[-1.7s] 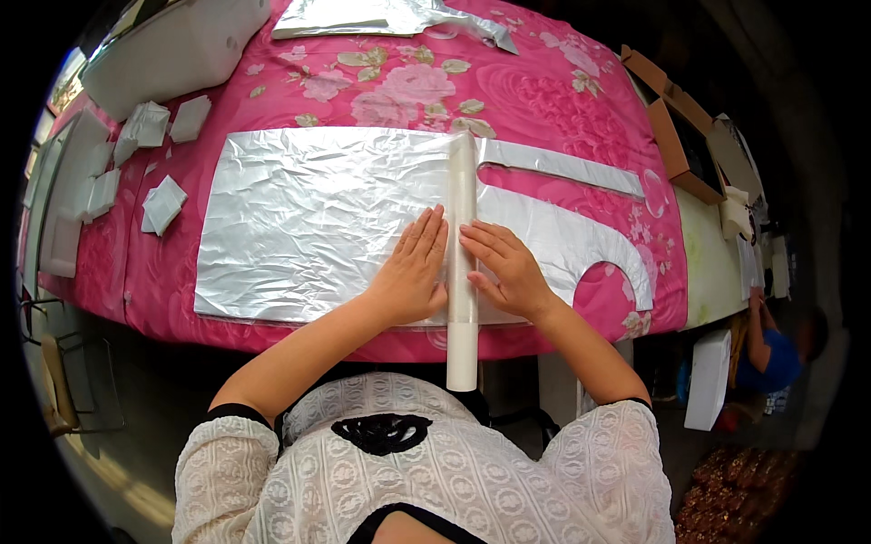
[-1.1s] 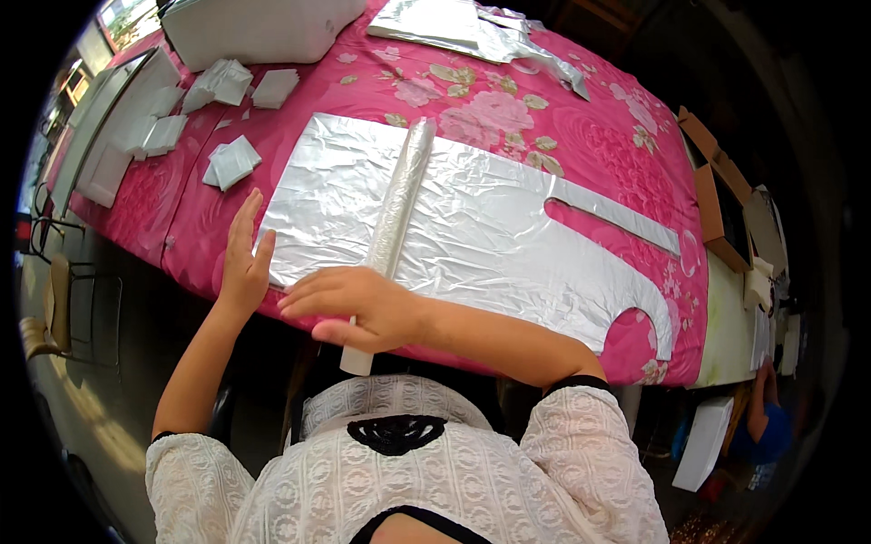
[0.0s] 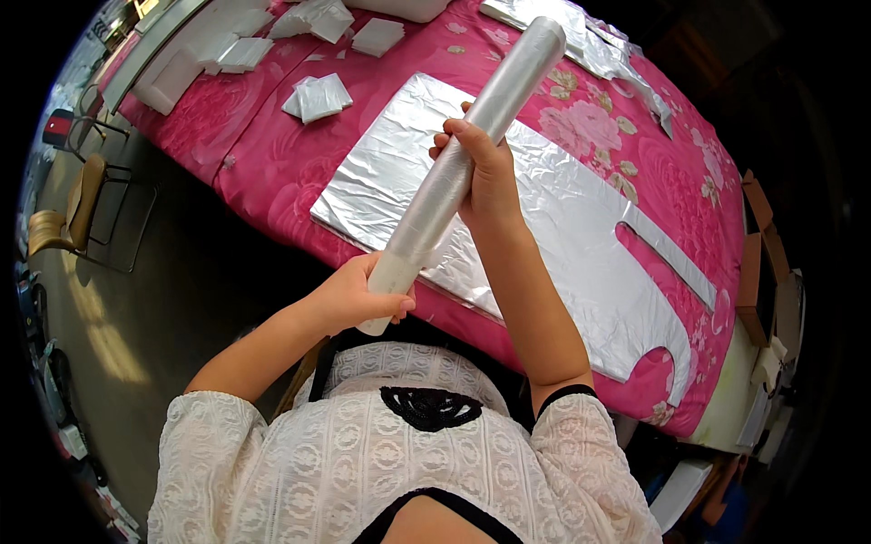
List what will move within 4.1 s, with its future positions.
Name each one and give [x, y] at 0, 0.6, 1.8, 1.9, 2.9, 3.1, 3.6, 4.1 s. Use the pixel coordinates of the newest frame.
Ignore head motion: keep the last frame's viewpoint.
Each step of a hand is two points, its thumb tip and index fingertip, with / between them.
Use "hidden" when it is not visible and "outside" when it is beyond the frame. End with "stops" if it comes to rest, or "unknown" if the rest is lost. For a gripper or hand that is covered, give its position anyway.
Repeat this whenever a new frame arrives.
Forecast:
white plastic pipe: [455, 177] [451, 280] [465, 322] [477, 317] [520, 243] [520, 243] [633, 245] [533, 258]
thin translucent plastic apron: [470, 152] [485, 247] [557, 239] [551, 238] [618, 265] [571, 215] [550, 236] [544, 241]
left hand: [411, 309]/[416, 273] [414, 316]/[408, 320] [348, 350]/[361, 321] [374, 327]/[392, 296] [474, 332]/[522, 283] [482, 348]/[523, 294] [488, 344]/[527, 295] [490, 366]/[522, 316]
right hand: [457, 123]/[464, 109] [553, 181]/[556, 178] [644, 214]/[639, 218] [633, 205]/[629, 211] [618, 187]/[615, 182] [604, 210]/[605, 192] [624, 270]/[642, 247] [555, 278]/[555, 243]

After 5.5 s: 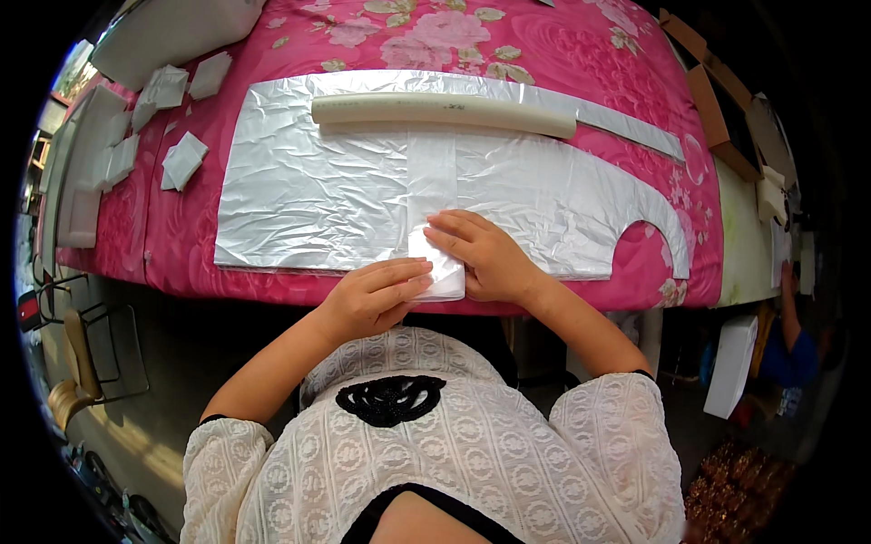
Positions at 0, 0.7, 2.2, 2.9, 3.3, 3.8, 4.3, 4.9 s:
thin translucent plastic apron: [433, 218] [432, 228] [440, 186] [429, 192] [431, 188] [440, 199] [357, 230] [182, 184]
left hand: [409, 305]/[430, 280] [412, 295]/[443, 267] [418, 208]/[427, 176] [416, 209]/[393, 172] [412, 199]/[394, 151] [469, 243]/[431, 159] [344, 314]/[352, 305] [201, 192]/[193, 168]
right hand: [459, 254]/[432, 234] [462, 246]/[442, 232] [467, 186]/[445, 166] [453, 199]/[454, 212] [448, 190]/[457, 207] [456, 199]/[467, 195] [362, 261]/[367, 198] [336, 280]/[329, 262]

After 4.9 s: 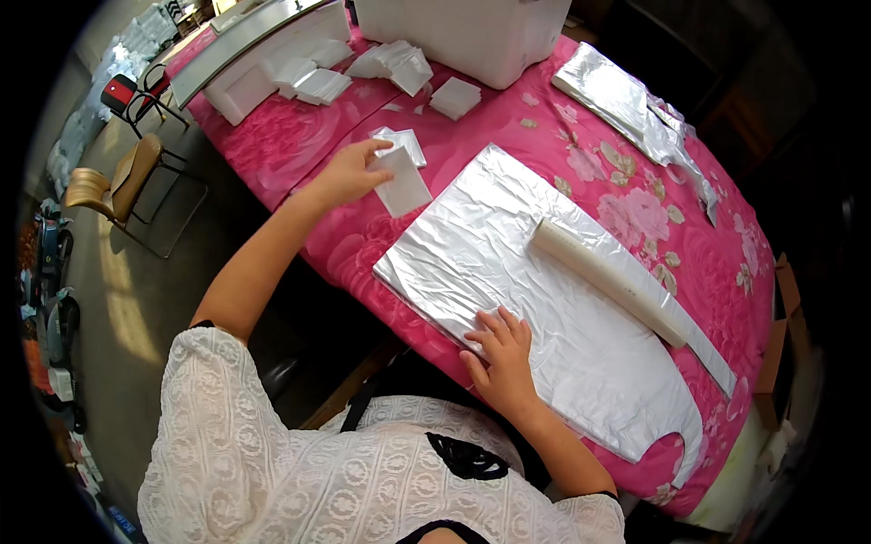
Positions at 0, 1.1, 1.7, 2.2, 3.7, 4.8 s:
white plastic pipe: [611, 282] [585, 353] [605, 374] [606, 377] [596, 376] [574, 360]
thin translucent plastic apron: [400, 181] [395, 148] stops
thin translucent plastic apron: [551, 299] [551, 299] [641, 379] [533, 322] [606, 343] [594, 320]
left hand: [396, 194]/[399, 166] [583, 382]/[613, 332] [607, 415]/[631, 379] [489, 281]/[482, 287] [576, 376]/[600, 339] [528, 266]/[555, 225]
right hand: [464, 356]/[469, 338] [627, 395]/[641, 373] [663, 425]/[671, 432] [566, 444]/[582, 439] [680, 270]/[663, 264] [545, 381]/[551, 341]

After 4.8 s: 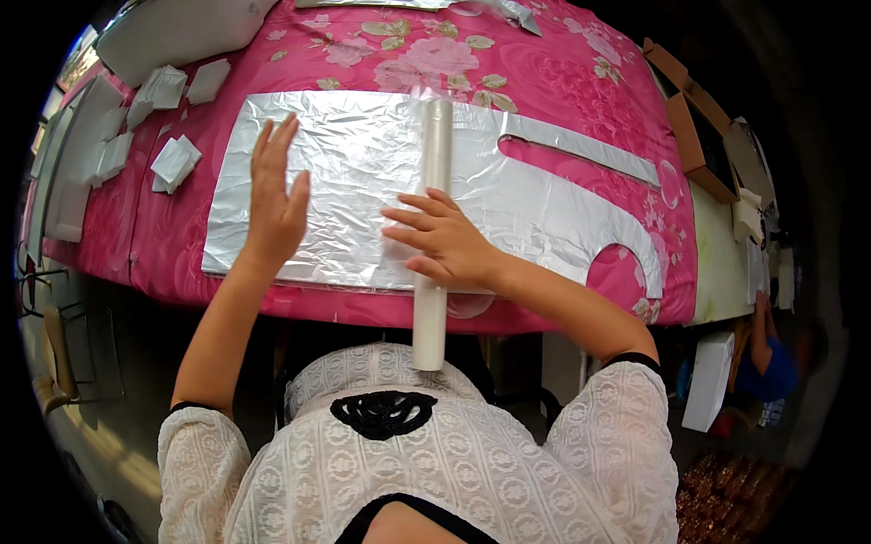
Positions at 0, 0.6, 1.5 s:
white plastic pipe: [433, 234] [248, 222] [314, 209]
thin translucent plastic apron: [433, 184] [248, 180] [322, 161]
left hand: [303, 178]/[299, 125] [230, 308]/[215, 286] [283, 317]/[321, 288]
right hand: [403, 273]/[385, 230] [228, 230]/[220, 207] [278, 196]/[296, 171]

